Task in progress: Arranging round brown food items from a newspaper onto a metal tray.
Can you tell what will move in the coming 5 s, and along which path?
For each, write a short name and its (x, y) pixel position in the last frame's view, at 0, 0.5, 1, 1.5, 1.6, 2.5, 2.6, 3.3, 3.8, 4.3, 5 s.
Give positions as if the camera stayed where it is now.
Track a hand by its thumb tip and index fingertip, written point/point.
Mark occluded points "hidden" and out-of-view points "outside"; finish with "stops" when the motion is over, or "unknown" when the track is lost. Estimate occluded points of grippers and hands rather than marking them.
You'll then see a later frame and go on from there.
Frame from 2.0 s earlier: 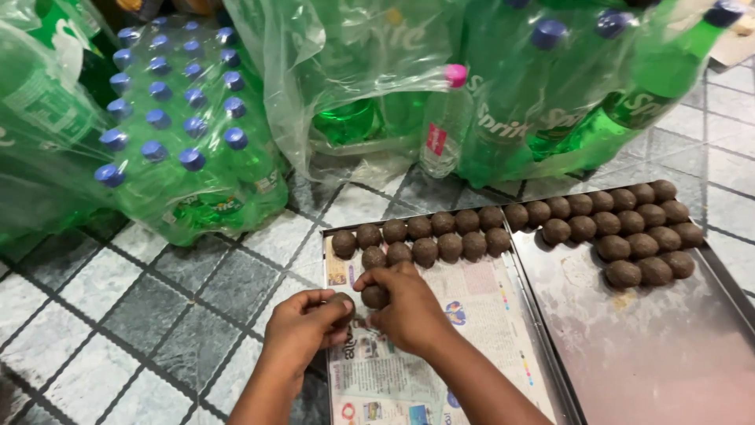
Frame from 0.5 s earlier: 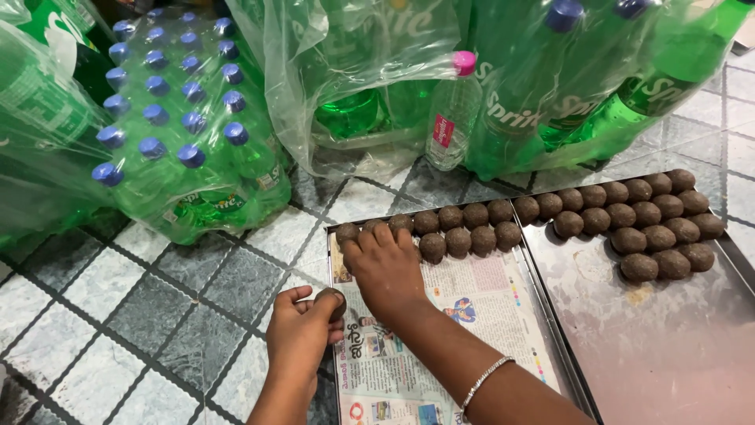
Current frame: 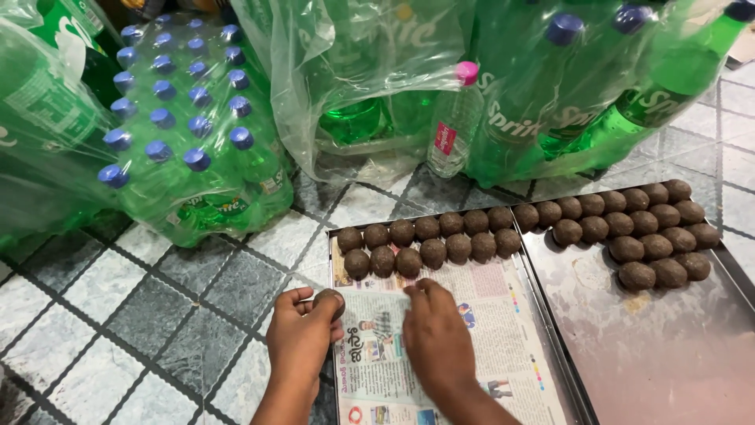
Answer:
round brown ball: (332, 303) (326, 302) (342, 305) (372, 308) (386, 308) (512, 267) stops
left hand: (337, 296)/(315, 291) (334, 299)/(312, 291) (354, 304)/(334, 297) (383, 309)/(363, 302) (395, 309)/(376, 303) (386, 418)/(362, 412) (389, 417)/(367, 408) (497, 395)/(468, 369) (552, 384)/(514, 353) (510, 347)/(484, 330) (489, 352)/(466, 334)
right hand: (410, 311)/(415, 288) (410, 277)/(424, 246) (404, 281)/(424, 235) (392, 315)/(382, 294) (396, 327)/(384, 295) (513, 284)/(528, 261) (512, 281)/(530, 257) (642, 335)/(668, 288) (688, 346)/(704, 307) (670, 308)/(689, 285) (637, 291)/(674, 268)

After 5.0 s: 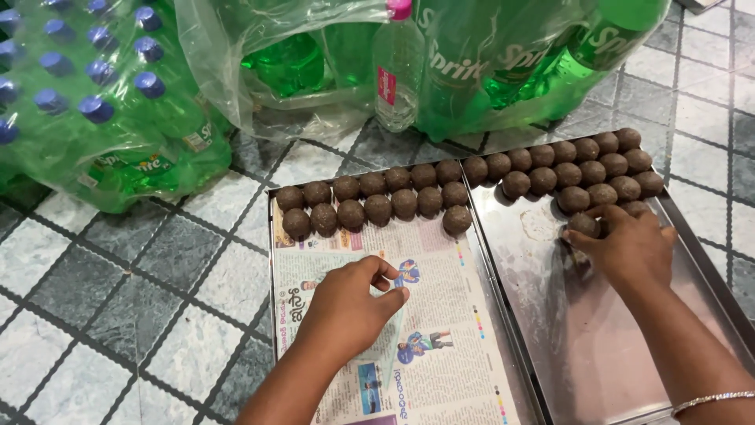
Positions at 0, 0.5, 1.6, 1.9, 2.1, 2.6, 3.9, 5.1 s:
round brown ball: (583, 226) (580, 234) (409, 276) (383, 263) (382, 264) (380, 269) (405, 231) (410, 229)
round brown ball: (610, 221) (608, 228) (434, 269) (439, 243) (425, 222) (426, 220) (437, 228) (437, 228)
left hand: (404, 295)/(387, 281) (401, 297)/(387, 284) (417, 277)/(414, 272) (393, 267)/(383, 259) (393, 267)/(382, 257) (394, 274)/(380, 259) (418, 237)/(391, 233) (395, 259)/(388, 250)
right hand: (566, 238)/(602, 215) (560, 246)/(596, 229) (412, 301)/(416, 253) (426, 255)/(424, 231) (419, 236)/(419, 207) (417, 239)/(428, 214) (518, 266)/(563, 221) (614, 245)/(620, 235)

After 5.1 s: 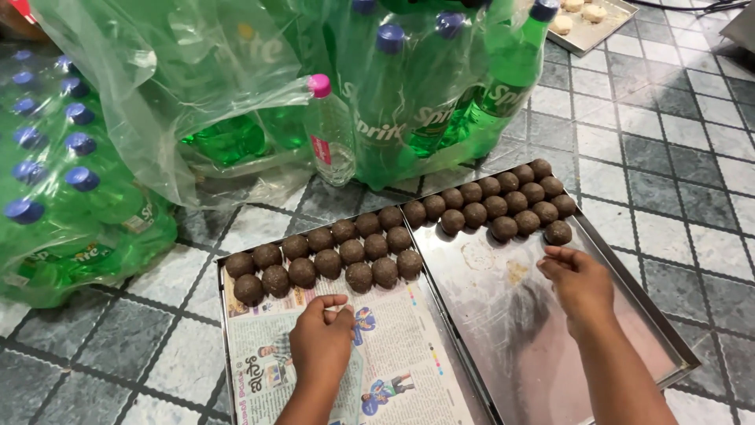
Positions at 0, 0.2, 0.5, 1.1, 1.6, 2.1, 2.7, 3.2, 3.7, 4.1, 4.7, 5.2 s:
round brown ball: (409, 263) (409, 263) (409, 263) (411, 265) (389, 229) (383, 223) stops
round brown ball: (359, 276) (359, 276) (359, 276) (359, 276) (359, 276) (359, 276) (356, 294) (354, 311) (345, 289) (340, 250) (334, 238) (339, 240)
round brown ball: (385, 273) (385, 273) (385, 273) (385, 273) (385, 273) (385, 273) (381, 273) (352, 255) (355, 248) (358, 242) (361, 234) (362, 232)
left hand: (348, 310)/(341, 301) (349, 307)/(357, 305) (355, 308)/(345, 305) (338, 307)/(301, 280) (336, 307)/(319, 278) (334, 303)/(319, 277) (356, 292)/(357, 272) (356, 331)/(341, 304) (352, 310)/(329, 276) (353, 266)/(326, 236) (349, 256)/(332, 233) (341, 263)/(328, 220)
right hand: (542, 261)/(546, 252) (530, 254)/(533, 268) (520, 262)/(530, 268) (409, 275)/(400, 250) (384, 246)/(382, 215) (385, 242)/(375, 205) (385, 293)/(377, 259) (353, 269)/(355, 236) (355, 247)/(353, 221) (359, 253)/(355, 221) (369, 254)/(370, 213) (446, 258)/(460, 224)

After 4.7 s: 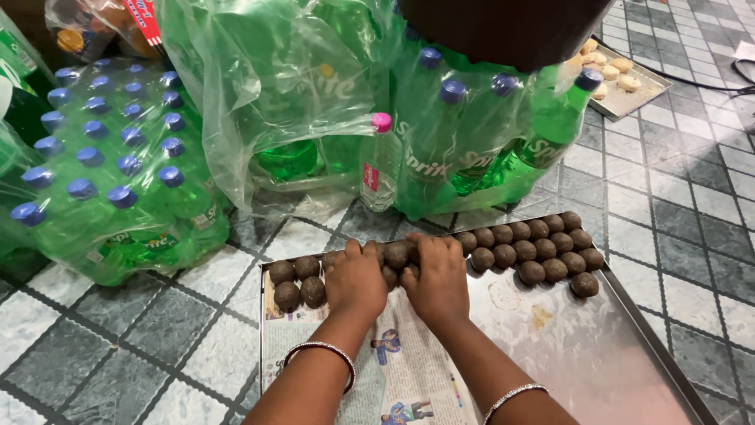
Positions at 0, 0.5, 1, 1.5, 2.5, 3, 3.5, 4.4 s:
round brown ball: (531, 273) (531, 273) (526, 274) (468, 276) (389, 268) (347, 264) stops
round brown ball: (554, 269) (554, 269) (554, 269) (554, 269) (554, 269) (554, 269) (556, 266) (548, 284)
left hand: (386, 272)/(371, 249) (378, 278)/(369, 236) (335, 269)/(328, 238) (310, 279)/(306, 256) (305, 290)/(300, 263) (302, 286)/(297, 262) (301, 280)/(294, 261) (298, 277)/(291, 260)
right hand: (405, 273)/(412, 235) (475, 287)/(492, 256) (519, 293)/(539, 256) (459, 293)/(481, 271) (340, 274)/(353, 244) (384, 282)/(395, 246) (546, 274)/(567, 247) (535, 297)/(548, 272)

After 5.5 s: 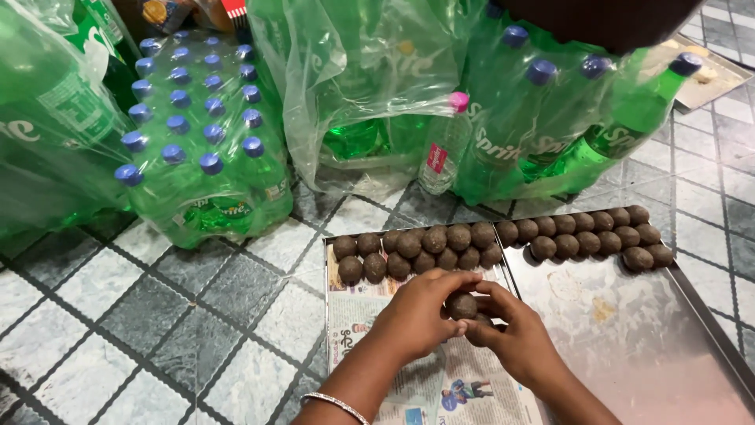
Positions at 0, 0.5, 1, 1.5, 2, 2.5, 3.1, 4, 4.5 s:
round brown ball: (461, 306) (440, 296) (385, 254) (352, 238) (357, 256) (366, 255) (367, 251) stops
round brown ball: (479, 326) (483, 319) (451, 300) (413, 273) (380, 250) stops
left hand: (466, 333)/(475, 276) (444, 320)/(442, 275) (393, 274)/(383, 237) (366, 251)/(349, 218) (365, 267)/(355, 242) (370, 266)/(362, 239) (371, 274)/(356, 229) (369, 265)/(361, 229) (379, 248)/(365, 209)
right hand: (468, 324)/(472, 291) (461, 323)/(466, 312) (433, 303)/(438, 292) (373, 264)/(370, 246) (381, 271)/(386, 229) (497, 296)/(509, 261) (617, 287)/(635, 263) (622, 288)/(640, 264) (627, 285)/(644, 260)

